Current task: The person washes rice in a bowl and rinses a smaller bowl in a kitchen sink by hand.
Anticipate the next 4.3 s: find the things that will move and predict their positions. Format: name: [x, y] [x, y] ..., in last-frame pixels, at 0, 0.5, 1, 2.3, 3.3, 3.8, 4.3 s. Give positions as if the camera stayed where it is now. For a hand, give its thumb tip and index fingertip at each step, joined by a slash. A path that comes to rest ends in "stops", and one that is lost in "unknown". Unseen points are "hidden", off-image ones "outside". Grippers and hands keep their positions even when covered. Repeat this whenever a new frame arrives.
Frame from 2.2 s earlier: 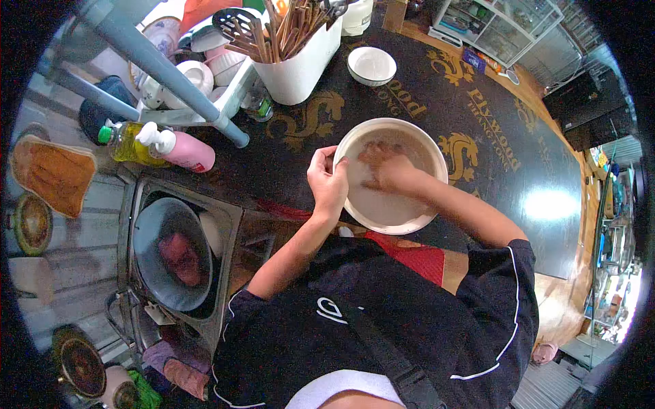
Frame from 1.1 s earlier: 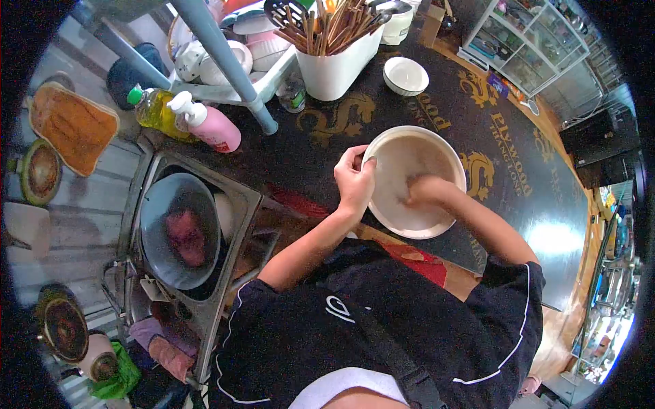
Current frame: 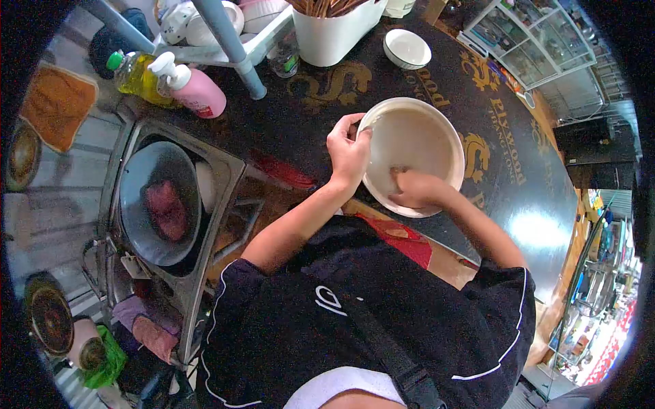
right hand: [395, 197]/[398, 182] [389, 149]/[390, 128] [365, 178]/[366, 162] [407, 190]/[407, 167] [375, 190]/[368, 170] [406, 180]/[405, 157] [365, 158]/[362, 148]

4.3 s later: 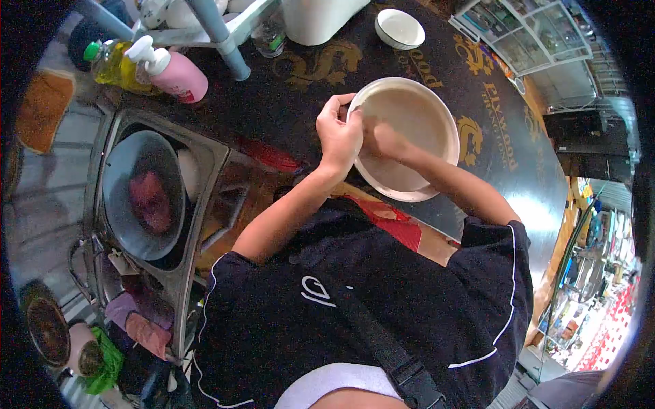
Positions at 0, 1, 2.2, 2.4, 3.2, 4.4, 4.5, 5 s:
right hand: [355, 140]/[351, 130] [363, 147]/[354, 141] [365, 147]/[369, 133] [385, 142]/[378, 114] [354, 147]/[355, 140] [359, 128]/[361, 135] [363, 155]/[368, 143] [391, 164]/[394, 124]

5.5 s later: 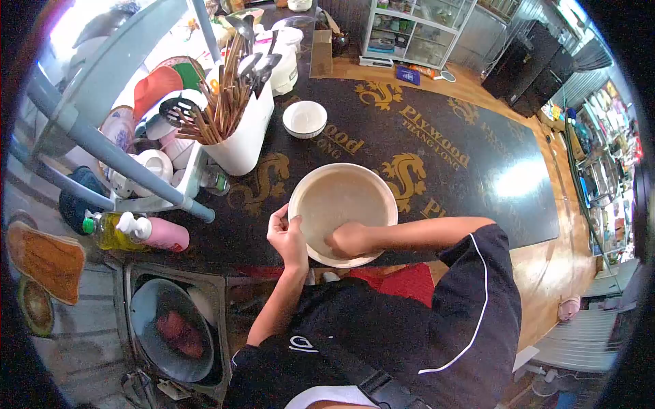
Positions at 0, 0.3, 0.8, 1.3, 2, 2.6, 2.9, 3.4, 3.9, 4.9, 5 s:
large beige bowl of rice: [342, 215] [342, 215] [342, 215] [342, 215] [341, 215] [339, 217] [339, 218] [340, 217] [342, 217] [259, 312] [246, 332]
left hand: [297, 215]/[291, 206] [297, 215]/[291, 206] [296, 215]/[290, 206] [295, 216]/[290, 207] [296, 214]/[290, 206] [293, 217]/[288, 207] [294, 217]/[289, 208] [315, 248]/[284, 237] [334, 254]/[319, 243] [276, 344]/[270, 335] [267, 363]/[269, 355]
right hand: [338, 251]/[338, 246] [317, 245]/[314, 238] [326, 213]/[333, 209] [332, 233]/[318, 210] [320, 249]/[312, 229] [333, 238]/[307, 219] [330, 236]/[305, 220] [325, 240]/[326, 223] [345, 240]/[324, 226] [283, 301]/[255, 321] [264, 328]/[241, 350]

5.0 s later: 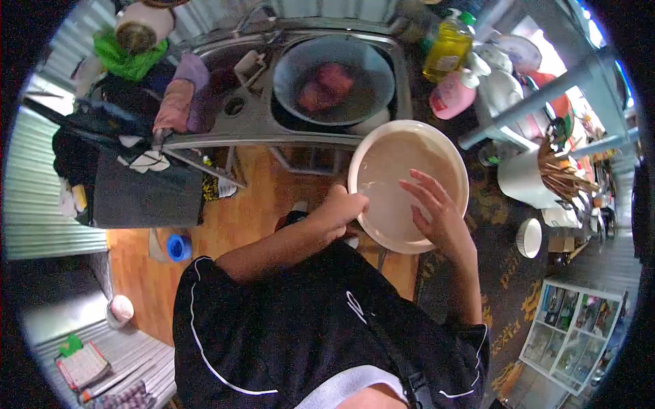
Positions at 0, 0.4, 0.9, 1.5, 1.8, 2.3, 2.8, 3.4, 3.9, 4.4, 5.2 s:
large beige bowl of rice: [408, 186] [269, 123] [185, 87] [197, 88] [196, 84] [200, 85] [205, 85] [203, 77] [199, 78] stops
left hand: [370, 204]/[366, 204] [235, 154]/[242, 140] [158, 102]/[161, 87] [170, 89]/[172, 77] [170, 83]/[170, 76] [177, 85]/[175, 79] [178, 89]/[177, 82] [178, 78]/[176, 71] [176, 76]/[176, 65] [178, 74]/[177, 58] [178, 74]/[176, 57]
right hand: [423, 210]/[406, 182] [321, 111]/[310, 93] [215, 96]/[215, 99] [225, 111]/[224, 112] [224, 105]/[223, 107] [221, 105]/[221, 108] [234, 93]/[229, 99] [227, 96]/[224, 101] [223, 101]/[221, 103] stops

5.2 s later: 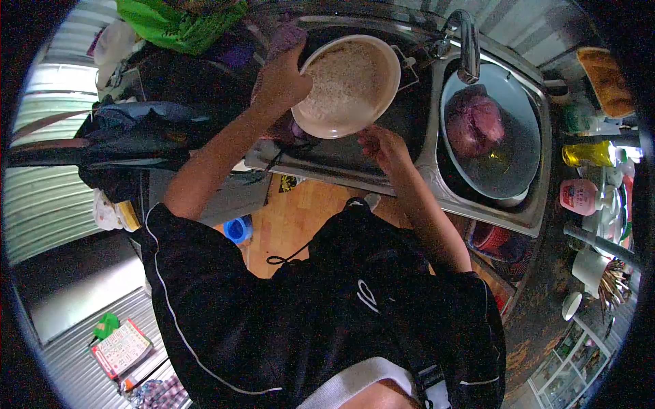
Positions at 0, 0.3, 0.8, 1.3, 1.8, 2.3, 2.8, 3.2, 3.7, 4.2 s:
large beige bowl of rice: [346, 86] [343, 87] [334, 76] [396, 98] [406, 113] [403, 113] [394, 118] [397, 99] [413, 90] [435, 108]
left hand: [306, 73]/[299, 40] [304, 75]/[298, 40] [294, 75]/[289, 53] [350, 106]/[345, 83] [362, 125]/[360, 102] [363, 121]/[362, 87] [353, 122]/[356, 105] [357, 94]/[360, 67] [371, 89]/[372, 75] [393, 108]/[394, 103]
right hand: [372, 126]/[365, 129] [369, 128]/[361, 130] [396, 124]/[391, 115] [426, 51]/[423, 41] [471, 76]/[465, 70] [449, 138]/[443, 143] [436, 141]/[432, 133] [434, 128]/[431, 120] [463, 117]/[460, 107] [486, 130]/[486, 117]

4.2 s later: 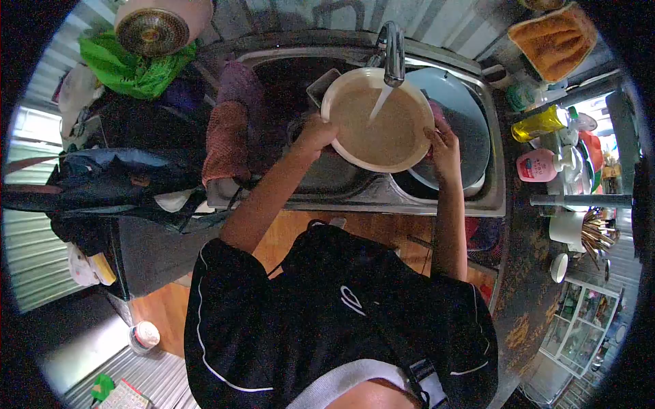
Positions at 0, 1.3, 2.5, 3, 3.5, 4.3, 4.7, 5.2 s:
left hand: [338, 128]/[339, 123] [357, 64]/[353, 78] [367, 65]/[361, 67] [364, 66]/[363, 73] [364, 66]/[359, 69] [367, 65]/[359, 69] [374, 69]/[367, 51] [368, 70]/[365, 64]
right hand: [429, 129]/[428, 117] [426, 138]/[429, 126] [426, 135]/[427, 131] [425, 139]/[424, 131] [425, 139]/[429, 134] [423, 138]/[424, 136] stops

